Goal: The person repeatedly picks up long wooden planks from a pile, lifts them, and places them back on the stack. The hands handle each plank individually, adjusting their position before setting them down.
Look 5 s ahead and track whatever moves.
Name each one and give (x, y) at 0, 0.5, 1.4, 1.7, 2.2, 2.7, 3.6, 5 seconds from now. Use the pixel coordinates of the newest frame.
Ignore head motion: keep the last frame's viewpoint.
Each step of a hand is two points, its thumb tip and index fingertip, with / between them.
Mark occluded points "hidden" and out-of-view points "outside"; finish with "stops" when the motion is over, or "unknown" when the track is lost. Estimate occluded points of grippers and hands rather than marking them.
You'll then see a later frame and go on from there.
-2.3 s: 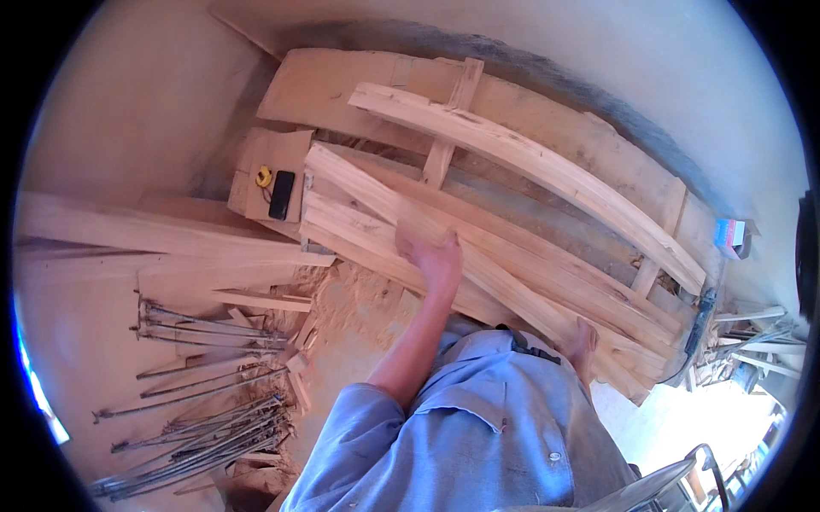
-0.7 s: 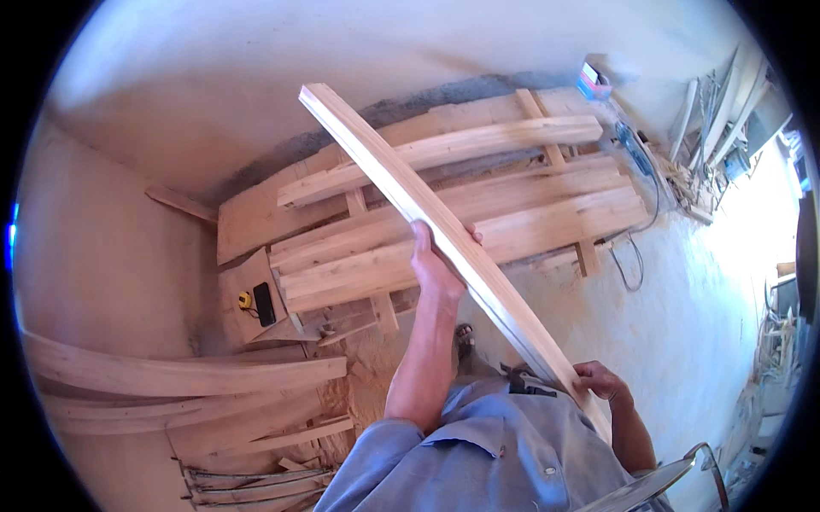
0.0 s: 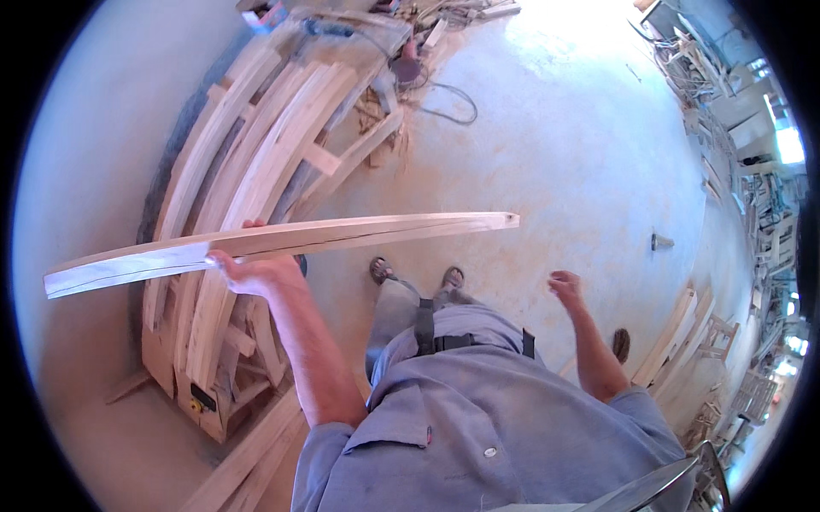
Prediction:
long pale plank with a dark line: (292, 238) (404, 61) (406, 83) (388, 87) (392, 89) (371, 112) stops
left hand: (209, 252)/(228, 237) (442, 130)/(433, 129) (341, 390)/(340, 396) (417, 344)/(413, 348) (366, 284)/(359, 298) (226, 269)/(219, 276) (217, 246)/(203, 241) (196, 270)/(204, 272)
right hand: (550, 281)/(551, 274) (385, 81)/(395, 34) (405, 97)/(403, 86) (396, 96)/(397, 90) (408, 102)/(405, 95) (424, 64)/(423, 54) (313, 79)/(318, 82) (288, 69)/(305, 72)

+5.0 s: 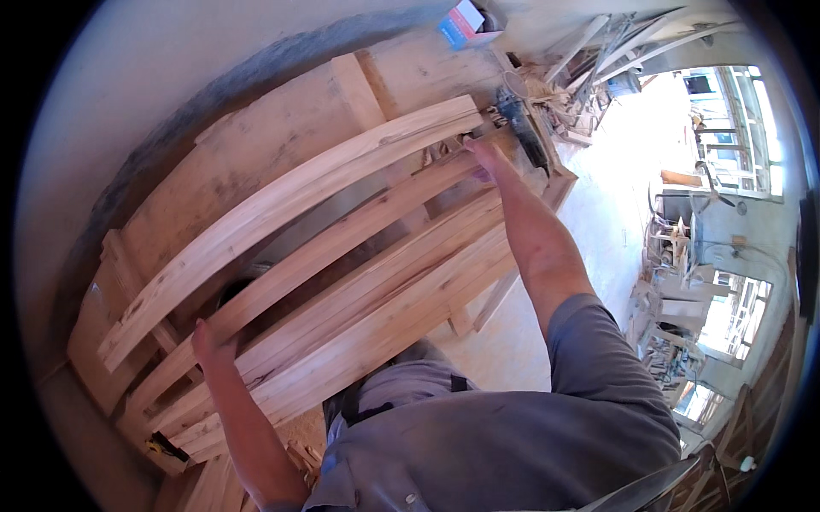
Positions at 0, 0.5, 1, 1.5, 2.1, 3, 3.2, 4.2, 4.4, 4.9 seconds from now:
long tan wooden plank: (331, 244) (278, 273) (264, 294) (248, 310) (256, 311) (285, 315) (285, 321) (310, 278) (310, 261) (309, 232)
left hand: (208, 324)/(207, 314) (206, 317)/(211, 317) (192, 376)/(190, 339) (176, 405)/(157, 363) (169, 401)/(160, 367) (180, 391)/(175, 371) (183, 393)/(179, 385) (173, 370)/(169, 347) (172, 346)/(173, 329) (182, 307)/(188, 295)
right hand: (464, 141)/(468, 151) (488, 136)/(486, 135) (531, 143)/(520, 135) (541, 146)/(527, 137) (544, 149)/(527, 134) (549, 165)/(534, 150) (553, 163)/(541, 146) (501, 147)/(489, 143) (488, 143)/(475, 146) (476, 150)/(473, 150)

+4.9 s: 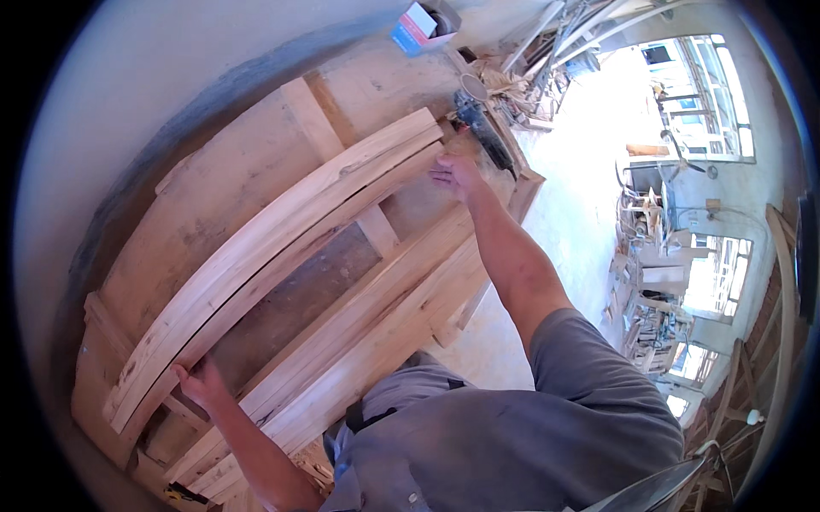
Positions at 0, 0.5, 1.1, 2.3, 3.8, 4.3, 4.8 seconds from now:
long tan wooden plank: (282, 261) (238, 270) stops
long pale plank with dark knots: (336, 321) (317, 315) (310, 290) (275, 331) (230, 290) (241, 267) (241, 267)
left hand: (173, 360)/(176, 347) (206, 398)/(200, 393) (207, 414)/(210, 406) (189, 472)/(180, 437) (210, 334)/(214, 334) (228, 378)/(225, 376) (284, 466)/(274, 462)
right hand: (438, 158)/(436, 157) (447, 194)/(448, 199) (453, 158)/(452, 151) (503, 161)/(491, 160) (445, 190)/(439, 186) (467, 237)/(465, 216) (468, 208)/(472, 199)

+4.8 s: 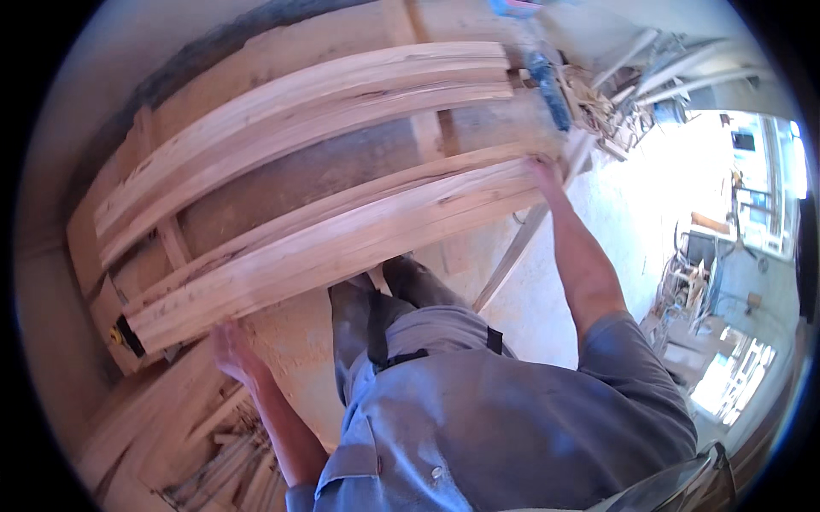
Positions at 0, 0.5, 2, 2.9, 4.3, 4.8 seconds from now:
long plank with dark streaks: (327, 207) (338, 195) (384, 173) (403, 181) (298, 211) (305, 187)
left hand: (228, 323)/(223, 320) (278, 293)/(261, 289) (229, 247)/(239, 241) (212, 272)/(219, 253) (235, 261)/(239, 229) (254, 202)/(261, 206)
right hand: (523, 160)/(530, 157) (521, 135)/(520, 134) (597, 142)/(601, 109) (613, 193)/(632, 152) (589, 159)/(585, 125) (555, 126)/(551, 122)

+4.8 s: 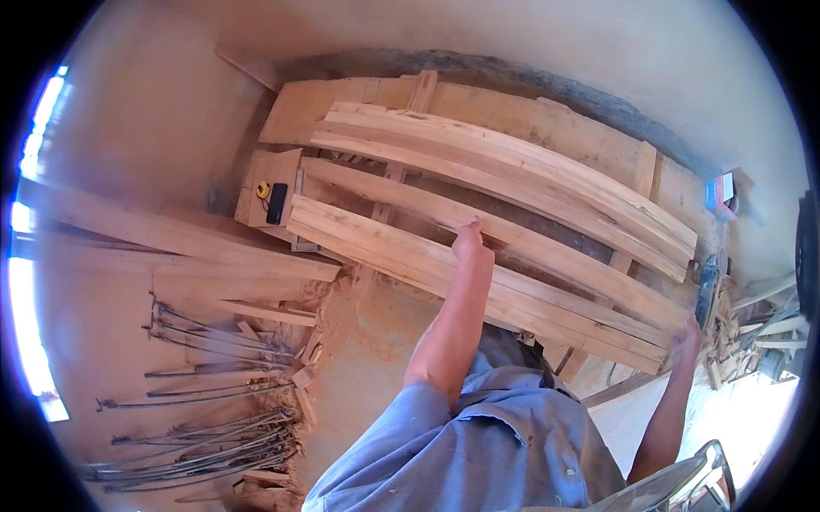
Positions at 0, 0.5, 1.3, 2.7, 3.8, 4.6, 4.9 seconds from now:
long pale plank with dark knots: (510, 183) (510, 183) (510, 183) (555, 227) (507, 280) (495, 268) (508, 271)
long plank with dark streaks: (509, 236) (509, 230) (530, 246) (507, 217) stops
left hand: (476, 216)/(475, 222) (472, 207)/(471, 211) (466, 204)/(460, 216) (444, 182)/(437, 170) (356, 250)/(403, 232) (372, 249)/(411, 221) (400, 230)/(418, 216)
right hand: (690, 319)/(689, 314) (672, 298)/(671, 303) (658, 301)/(660, 303) (710, 274)/(713, 268) (711, 402)/(727, 383) (715, 386)/(724, 367) (696, 364)/(707, 347)

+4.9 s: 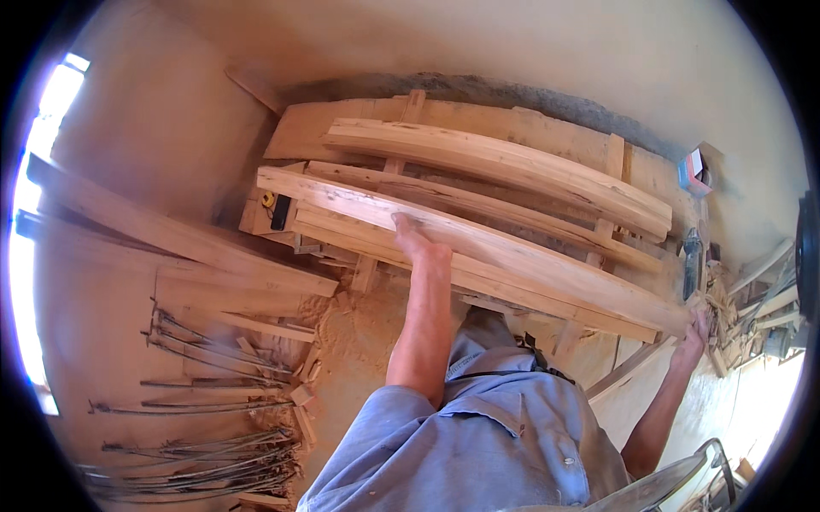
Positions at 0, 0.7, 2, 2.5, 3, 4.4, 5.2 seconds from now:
long tan wooden plank: (509, 170) (509, 170) (509, 170) (499, 163) (437, 159) (521, 279) (539, 288)
long pale plank with dark knots: (493, 248) (502, 218) (481, 212) (459, 188) stops
left hand: (395, 214)/(410, 205) (428, 182)/(425, 184) (448, 163)/(443, 172) (460, 147)/(458, 160) (378, 159)/(413, 137) (368, 230)/(397, 214) (398, 227)/(398, 229)
right hand: (691, 326)/(700, 310) (659, 268)/(670, 260) (680, 247)/(675, 251) (724, 234)/(717, 236) (726, 279)/(717, 269) (694, 332)/(687, 330) (674, 320)/(671, 311)

